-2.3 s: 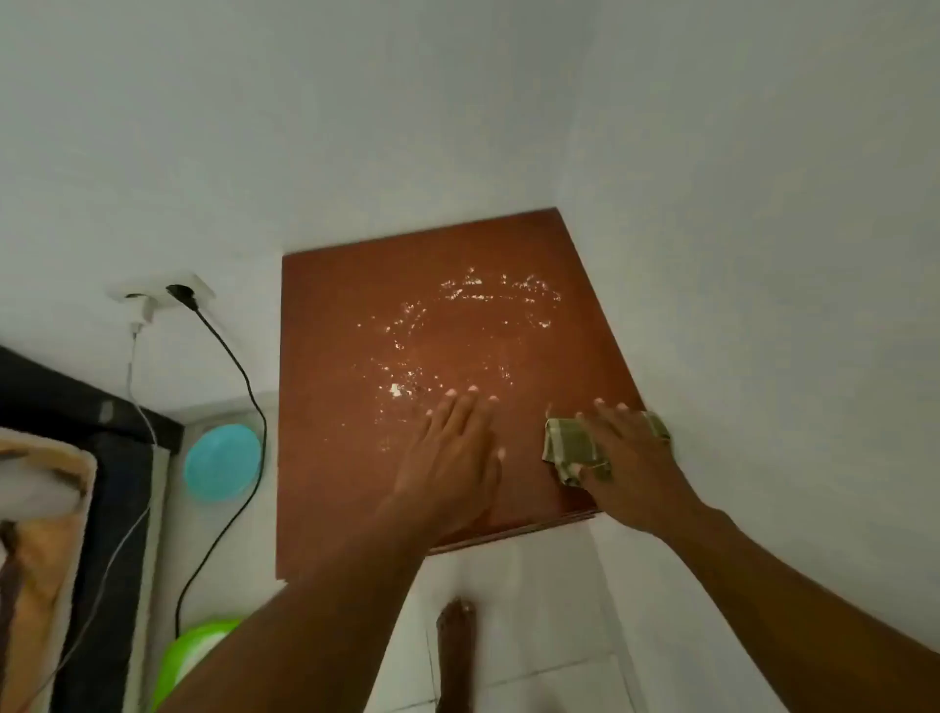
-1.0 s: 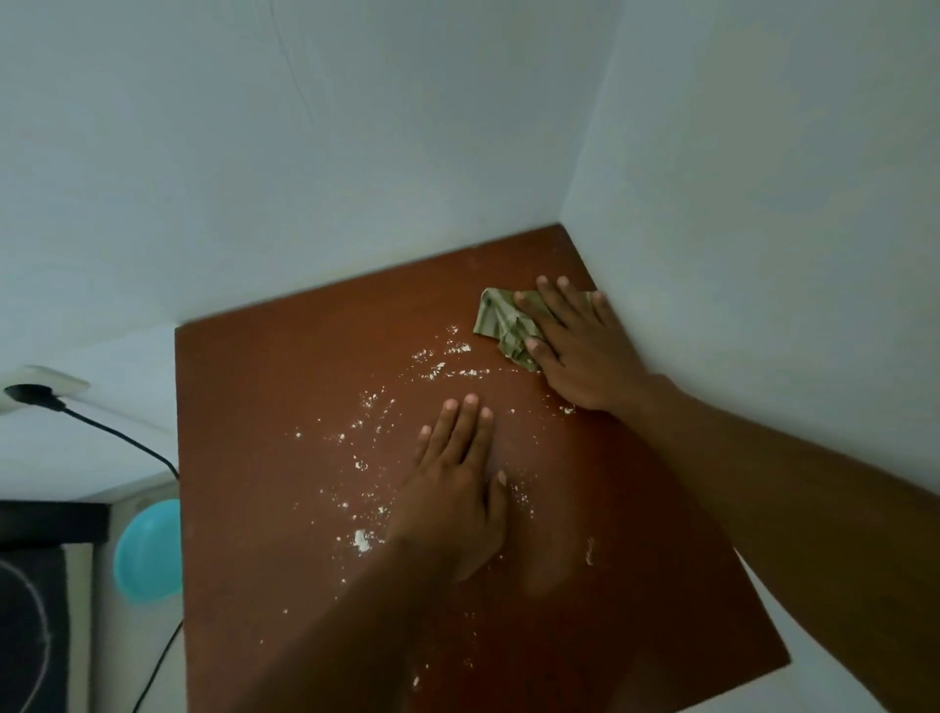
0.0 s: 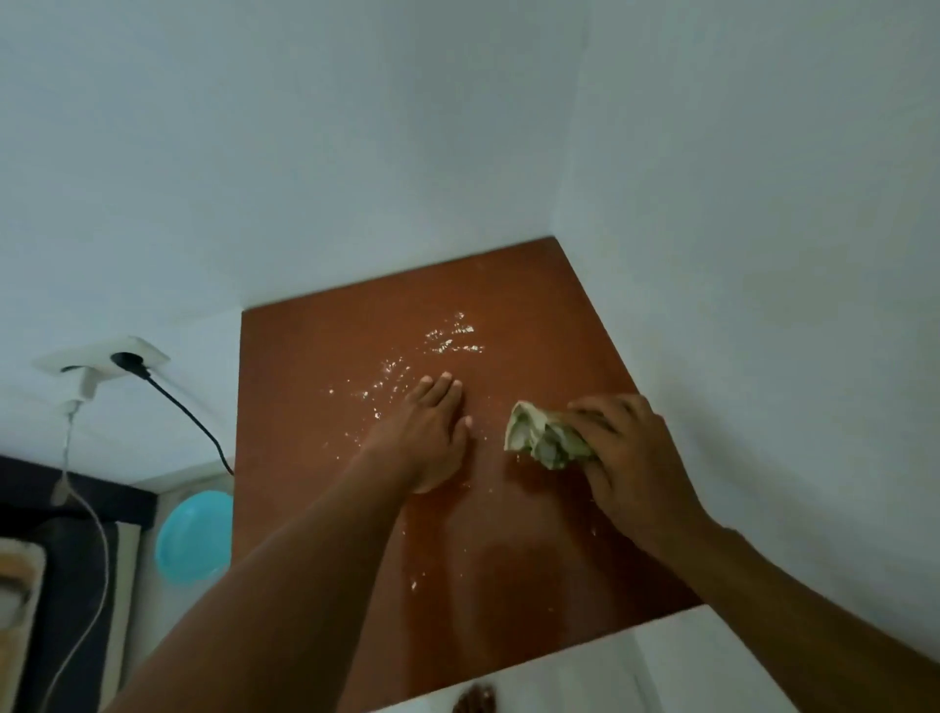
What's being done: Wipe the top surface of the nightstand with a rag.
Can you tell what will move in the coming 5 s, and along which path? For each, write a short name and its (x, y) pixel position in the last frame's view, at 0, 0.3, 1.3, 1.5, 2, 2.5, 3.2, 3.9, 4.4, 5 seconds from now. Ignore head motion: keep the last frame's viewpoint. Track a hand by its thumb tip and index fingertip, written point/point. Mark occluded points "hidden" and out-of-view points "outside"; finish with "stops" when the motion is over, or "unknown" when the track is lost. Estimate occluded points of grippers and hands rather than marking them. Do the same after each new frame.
green checked rag: (551, 437) (469, 263) (590, 645) (517, 471) (428, 277) (466, 413) (469, 522) (397, 283) (417, 462) (486, 609)
left hand: (469, 416)/(457, 375) (453, 413)/(449, 376) (455, 415)/(447, 376) (412, 408)/(408, 365) (363, 405)/(326, 357) (365, 404)/(331, 365) (337, 426)/(317, 385) (342, 416)/(313, 366) (339, 411)/(313, 366) (348, 419)/(317, 368)
right hand: (585, 444)/(567, 417) (494, 268)/(478, 253) (620, 691)/(588, 634) (556, 483)/(527, 443) (417, 300)/(409, 274) (476, 439)/(450, 407) (507, 538)/(484, 499) (367, 309)/(376, 289) (378, 505)/(386, 459) (412, 640)/(440, 565)

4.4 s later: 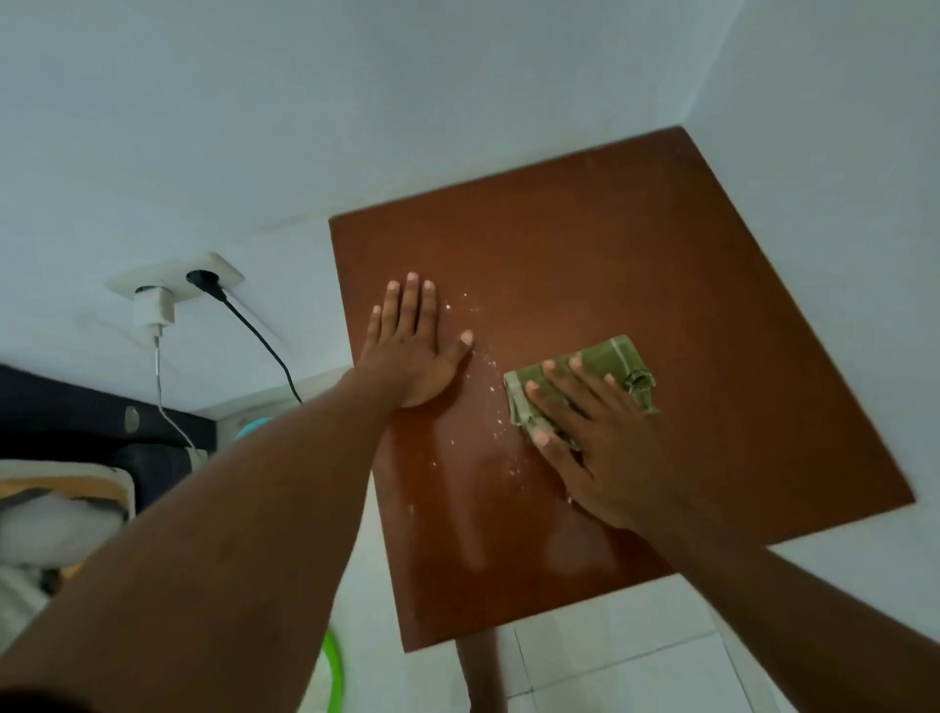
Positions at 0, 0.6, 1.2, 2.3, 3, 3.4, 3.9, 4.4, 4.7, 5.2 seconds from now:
green checked rag: (576, 382) (665, 526) (611, 518) (482, 320) (600, 620) (443, 374) (390, 232) (455, 445) (506, 611) (367, 299)
left hand: (467, 331)/(425, 283) (481, 339)/(431, 284) (451, 337)/(425, 289) (417, 362)/(403, 307) (423, 491)/(405, 428) (377, 455)/(389, 399) (358, 408)/(373, 344) (377, 399)/(372, 346) (404, 406)/(368, 347) (348, 400)/(330, 351)
right hand: (541, 427)/(532, 381) (586, 556)/(602, 486) (590, 519)/(588, 493) (466, 351)/(459, 309) (617, 650)/(593, 616) (478, 388)/(455, 356) (380, 257)/(379, 235) (448, 481)/(428, 446) (507, 660)/(476, 631) (391, 305)/(382, 292)

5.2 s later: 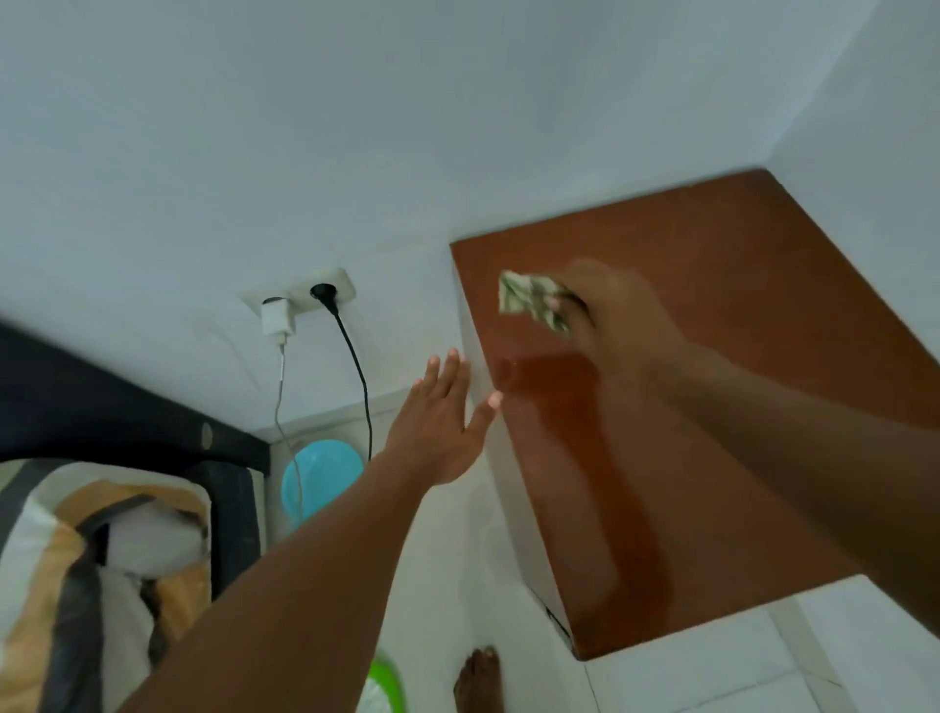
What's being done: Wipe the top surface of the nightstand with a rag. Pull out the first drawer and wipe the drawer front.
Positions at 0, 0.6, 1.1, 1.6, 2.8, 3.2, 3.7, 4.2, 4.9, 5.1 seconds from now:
green checked rag: (535, 298) (500, 308) (597, 504) (655, 558) (726, 632) (757, 571) (751, 572) (752, 567) (753, 561) (754, 559)
left hand: (496, 397)/(463, 355) (499, 415)/(489, 373) (540, 399)/(484, 374) (568, 524)/(512, 455) (658, 642)/(631, 537) (656, 642)/(629, 534) (659, 642)/(628, 536) (677, 692)/(636, 545) outside/(646, 646) outside/(643, 639)
right hand: (563, 303)/(546, 294) (485, 337)/(473, 309) (590, 538)/(564, 501) (696, 578)/(678, 555) (747, 671)/(726, 617) (731, 580)/(732, 534) (732, 585)/(725, 540) (737, 591)/(727, 525) (736, 575)/(731, 525) (737, 567)/(731, 533)

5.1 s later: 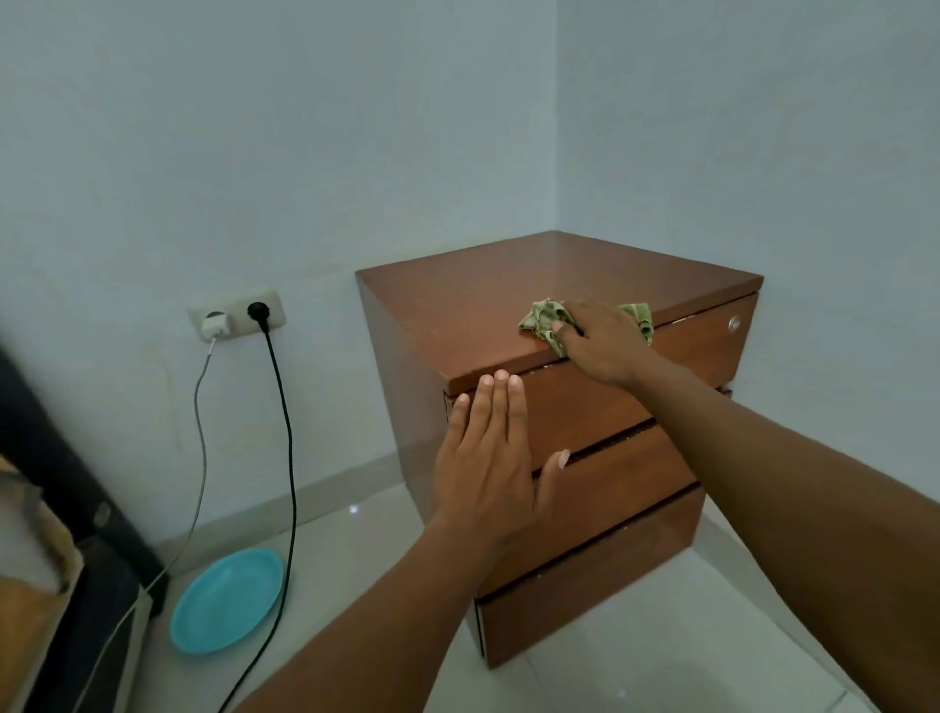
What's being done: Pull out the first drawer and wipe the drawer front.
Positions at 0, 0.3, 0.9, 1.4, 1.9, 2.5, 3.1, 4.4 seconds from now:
green checked rag: (576, 323) (575, 324) (578, 326) (579, 325) (582, 322) (535, 401) (585, 381) (610, 349)
wooden drawer with keyhole lock: (614, 391) (613, 391) (619, 395) (617, 396) (636, 405) stops
left hand: (558, 445)/(507, 385) (576, 441)/(512, 374) (596, 424)/(509, 362) (601, 420)/(510, 374) (590, 404)/(523, 349) (473, 346)/(458, 330) (523, 351)/(505, 317) (547, 329)/(527, 300)
right hand: (560, 320)/(560, 322) (559, 321)/(564, 332) (563, 320)/(571, 339) (563, 318)/(564, 329) (566, 316)/(566, 322) (512, 419)/(501, 384) (571, 385)/(568, 359) (596, 351)/(595, 321)

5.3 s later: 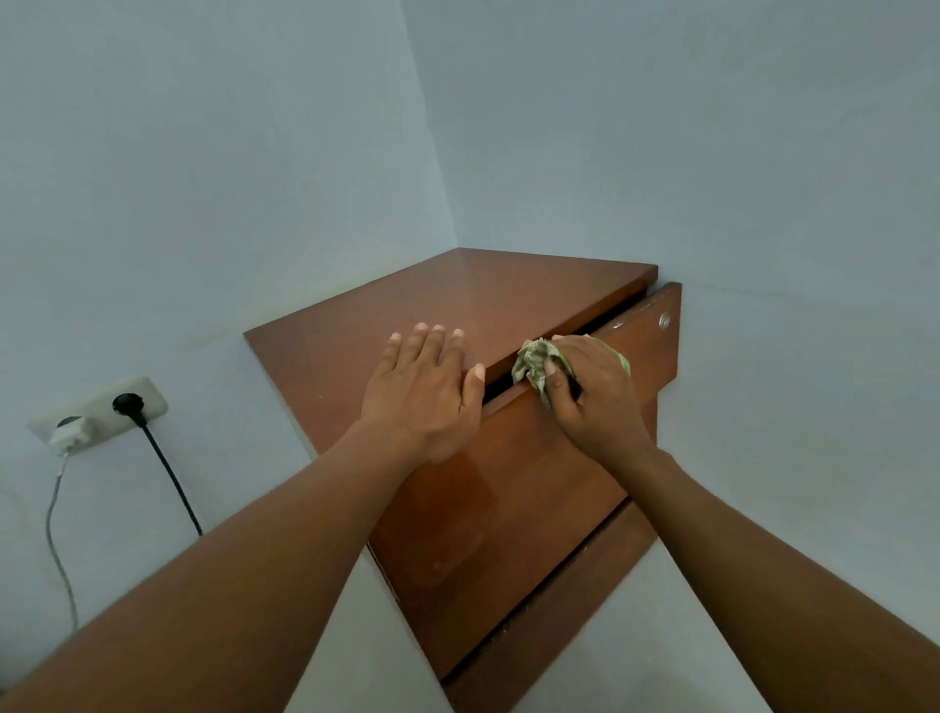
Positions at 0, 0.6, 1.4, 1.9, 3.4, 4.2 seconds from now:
green checked rag: (555, 365) (655, 288) (633, 297) (633, 315) (447, 464) (481, 473)
wooden drawer with keyhole lock: (546, 426) (546, 426) (546, 413) (528, 416) stops
left hand: (477, 364)/(455, 323) (567, 336)/(534, 294) (573, 347)/(540, 296) (554, 338)/(542, 301) (438, 405)/(450, 358) (446, 398)/(453, 353)
right hand: (553, 363)/(546, 345) (662, 291)/(655, 301) (642, 301)/(648, 286) (632, 321)/(655, 314) (438, 485)/(467, 456) (483, 479)/(496, 465)

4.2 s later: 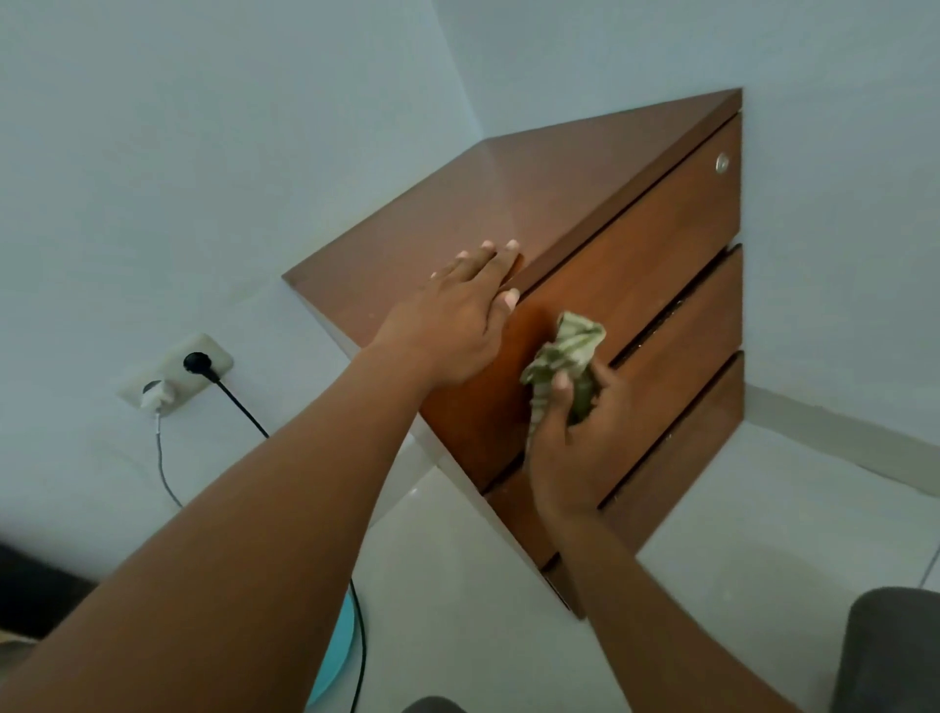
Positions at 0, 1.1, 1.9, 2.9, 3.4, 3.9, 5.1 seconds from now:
green checked rag: (564, 365) (689, 220) (509, 422) (568, 338) (623, 391) (480, 392) (478, 278)
left hand: (511, 289)/(509, 240) (582, 263)/(608, 203) (578, 268)/(606, 207) (580, 267)/(609, 213) (512, 300)/(522, 235) (421, 340)/(394, 291) (574, 515)/(536, 450)
right hand: (567, 371)/(579, 354) (683, 226)/(724, 216) (521, 442)/(530, 395) (552, 360)/(602, 331) (629, 400)/(621, 373) (502, 436)/(486, 391) (495, 276)/(488, 268)

